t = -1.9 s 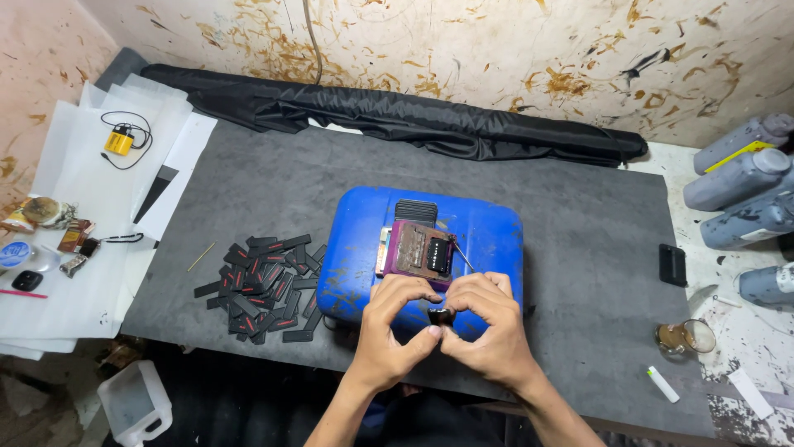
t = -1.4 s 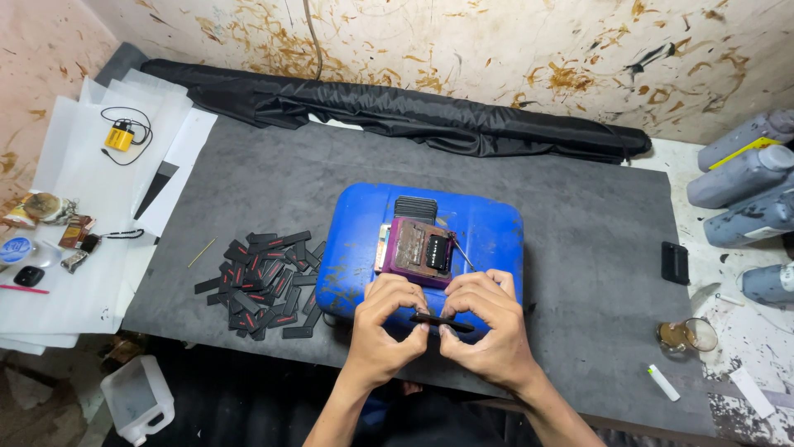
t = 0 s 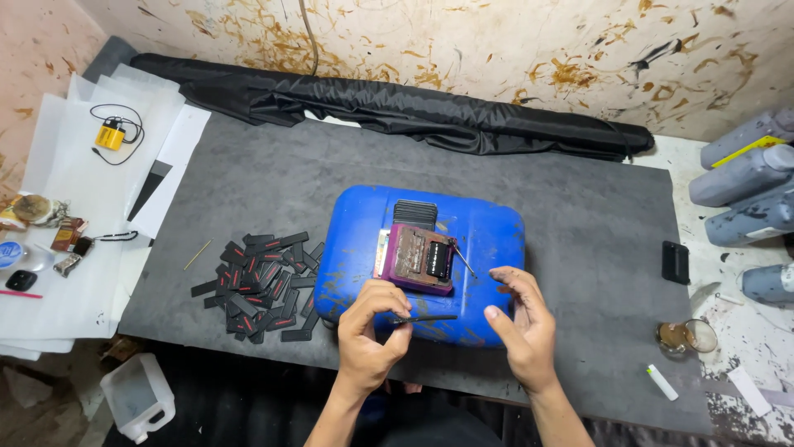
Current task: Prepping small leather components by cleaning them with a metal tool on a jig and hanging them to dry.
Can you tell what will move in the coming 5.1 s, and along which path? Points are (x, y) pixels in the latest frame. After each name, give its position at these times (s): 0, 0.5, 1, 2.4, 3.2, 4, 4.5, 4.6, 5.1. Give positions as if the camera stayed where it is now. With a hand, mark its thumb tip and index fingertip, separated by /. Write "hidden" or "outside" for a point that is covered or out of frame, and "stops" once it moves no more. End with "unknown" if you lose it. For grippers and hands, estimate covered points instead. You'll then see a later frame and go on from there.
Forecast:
black leather strip with red lettering: (426, 319) (383, 316) (380, 307) (405, 294) (391, 288) (389, 294) stops
thin metal tool: (464, 261) (461, 257) (424, 285) (418, 279) (398, 308) (419, 294) (400, 321) (399, 321) (411, 314)
left hand: (405, 320)/(405, 317) (371, 314)/(374, 312) (377, 289)/(382, 299) (400, 282)/(407, 276) (395, 292)/(383, 294) (387, 301)/(372, 307) (388, 300)/(376, 306) stops
right hand: (490, 303)/(496, 276) (465, 266)/(469, 260) (438, 296)/(435, 290) (430, 279)/(425, 275) (408, 316)/(408, 310) (425, 298)/(424, 296) (415, 333)/(411, 324) (410, 331)/(409, 323) (420, 323)/(417, 317)

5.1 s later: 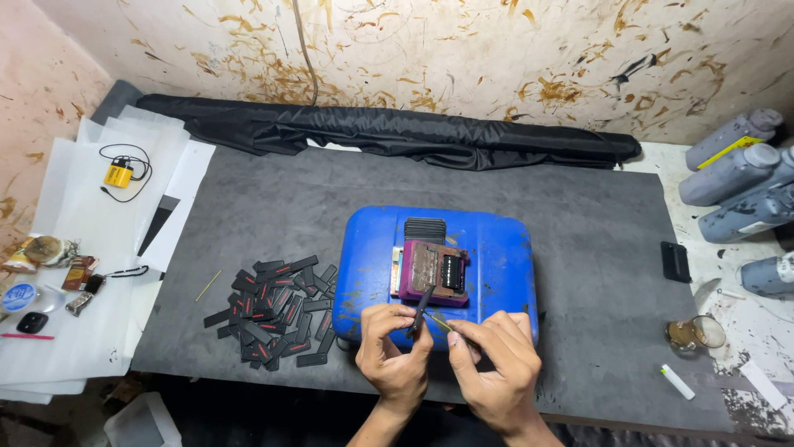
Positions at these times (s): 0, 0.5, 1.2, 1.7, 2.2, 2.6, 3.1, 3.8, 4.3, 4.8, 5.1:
black leather strip with red lettering: (421, 312) (423, 312) (421, 316) (430, 335) (429, 333) (429, 333) (429, 332) (425, 311) (418, 299) (415, 309) (416, 308)
thin metal tool: (444, 325) (446, 324) (477, 286) (446, 298) (443, 303) (449, 302) (447, 300) (435, 315) (425, 325) (462, 286) (457, 284)
left hand: (422, 316)/(410, 324) (424, 317)/(412, 324) (418, 317)/(408, 322) (425, 317)/(424, 326) (424, 315)/(425, 325) (425, 315)/(426, 321) (424, 314)/(425, 323) (414, 308)/(410, 303) (417, 307)/(406, 312) (411, 318)/(397, 326) (408, 320)/(396, 321)
right hand: (453, 334)/(449, 329) (454, 333)/(450, 328) (488, 295)/(484, 289) (458, 303)/(452, 302) (455, 306)/(451, 303) (463, 304)/(456, 301) (459, 301)/(453, 299) (506, 307)/(497, 304) (435, 331)/(436, 329) (470, 293)/(467, 290) (461, 310)/(445, 301)

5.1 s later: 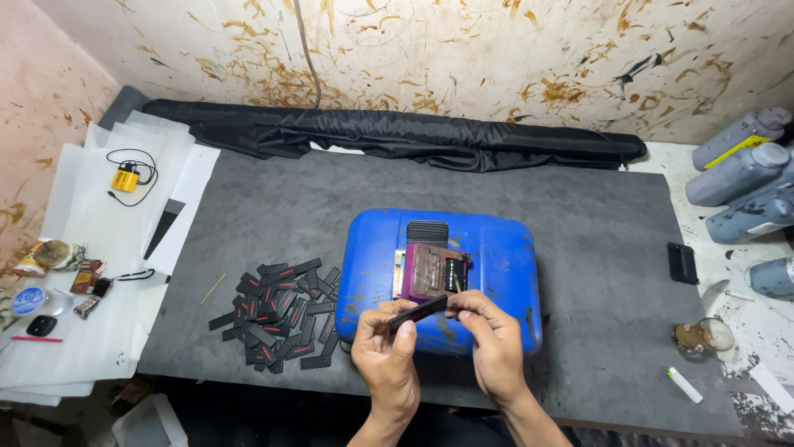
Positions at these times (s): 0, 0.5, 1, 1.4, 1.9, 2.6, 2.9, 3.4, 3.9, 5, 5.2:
black leather strip with red lettering: (418, 313) (446, 325) (441, 329) (449, 336) (421, 311) (402, 300) (414, 310) (415, 311) (416, 306) (459, 334) (487, 348)
thin metal tool: (459, 288) (447, 295) (445, 298) (445, 301) (493, 307) (480, 305) (459, 310) (445, 307) (423, 341) (493, 289) (501, 312)
left hand: (410, 325)/(398, 326) (439, 338)/(434, 334) (443, 335)/(440, 321) (427, 340)/(426, 332) (404, 323)/(404, 319) (385, 310)/(381, 301) (400, 326)/(395, 323) (400, 325)/(399, 326) (400, 323)/(402, 322) (450, 314)/(451, 314) (475, 325)/(474, 324)
right hand: (464, 315)/(447, 306) (438, 327)/(442, 325) (441, 333)/(447, 326) (444, 339)/(448, 332) (497, 307)/(496, 298) (483, 318)/(479, 314) (467, 321)/(465, 318) (452, 316)/(451, 314) (434, 343)/(433, 338) (507, 295)/(499, 293) (513, 312)/(505, 312)

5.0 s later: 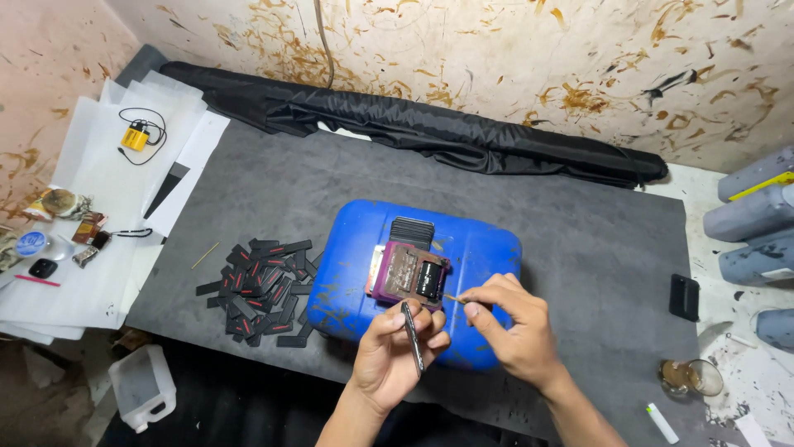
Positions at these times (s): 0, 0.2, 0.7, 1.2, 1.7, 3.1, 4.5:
black leather strip with red lettering: (413, 338) (438, 356) (445, 350) (446, 343) (445, 343) (438, 338) (419, 315)
thin metal tool: (455, 298) (455, 323) (465, 321) (464, 314) (462, 304) (472, 329) (476, 275)
left hand: (407, 316)/(410, 316) (430, 331)/(431, 330) (437, 327)/(441, 322) (437, 320)/(442, 317) (437, 321)/(441, 320) (431, 317)/(433, 319) (416, 316)/(409, 323)
right hand: (468, 306)/(462, 302) (466, 325)/(459, 323) (480, 325)/(473, 322) (475, 321)/(472, 317) (475, 305)/(470, 303) (489, 334)/(482, 331) (486, 287)/(483, 285)

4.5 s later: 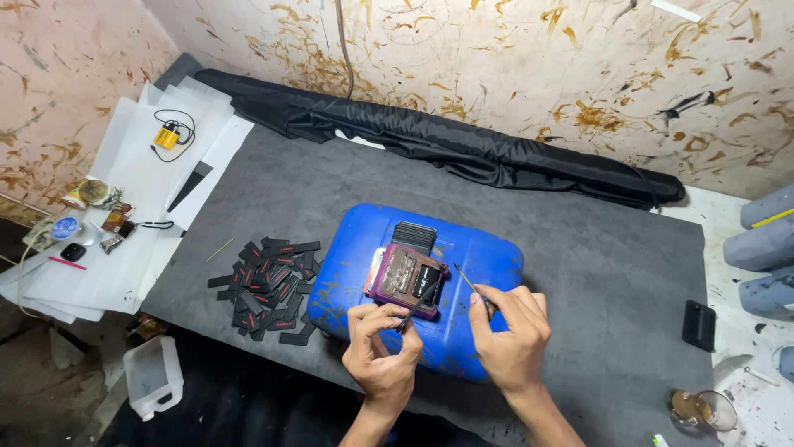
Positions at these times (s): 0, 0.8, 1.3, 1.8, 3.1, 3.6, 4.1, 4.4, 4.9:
black leather strip with red lettering: (408, 317) (432, 350) (432, 349) (425, 337) (416, 318) (415, 318) (415, 320) (410, 311) (410, 320)
thin metal tool: (469, 282) (441, 310) (447, 310) (457, 344) (451, 338) (447, 346) (448, 342) (459, 348) (469, 316)
left hand: (407, 318)/(397, 324) (423, 327)/(430, 322) (423, 324)/(429, 321) (418, 316)/(413, 320) (403, 303)/(410, 303) (403, 303)/(410, 306) (402, 305)/(412, 305) (397, 303)/(405, 300) (398, 306)/(396, 297)
right hand: (478, 294)/(475, 292) (459, 314)/(453, 310) (462, 312)/(457, 310) (469, 341)/(463, 337) (467, 334)/(460, 328) (462, 346)/(457, 338) (462, 342)/(458, 337) (472, 347)/(466, 342) (479, 329)/(469, 330)

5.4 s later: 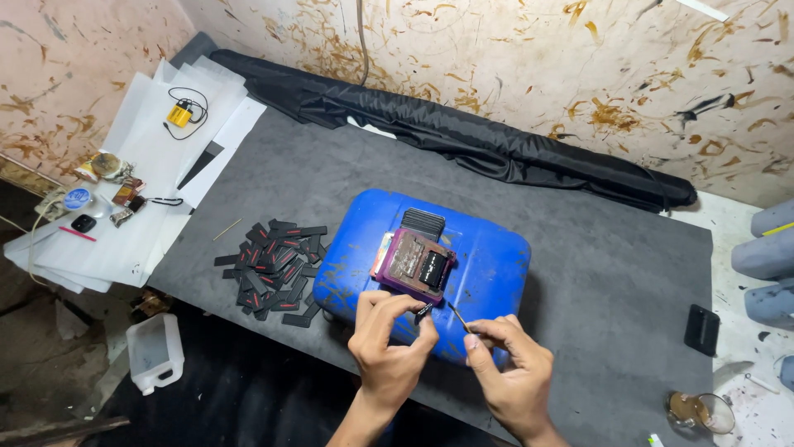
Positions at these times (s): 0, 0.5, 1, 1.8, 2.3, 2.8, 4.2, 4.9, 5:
black leather strip with red lettering: (423, 310) (429, 307) (426, 306) (428, 303) (429, 304) (429, 304) (432, 349) (414, 326) (422, 334)
thin metal tool: (462, 320) (450, 322) (448, 317) (459, 311) (462, 307) (459, 315) (450, 317) (524, 329) (539, 357)
left hand: (422, 309)/(420, 307) (422, 305)/(425, 302) (418, 303)/(414, 294) (419, 302)/(416, 294) (420, 303)/(414, 298) (418, 304)/(413, 299) (427, 331)/(429, 295) (406, 315)/(393, 287) (414, 321)/(401, 292)
right hand: (470, 336)/(469, 328) (457, 335)/(458, 329) (458, 331)/(457, 325) (464, 323)/(466, 318) (469, 319)/(470, 315) (466, 326)/(467, 322) (466, 322)/(457, 321) (530, 346)/(521, 346) (537, 373)/(528, 373)

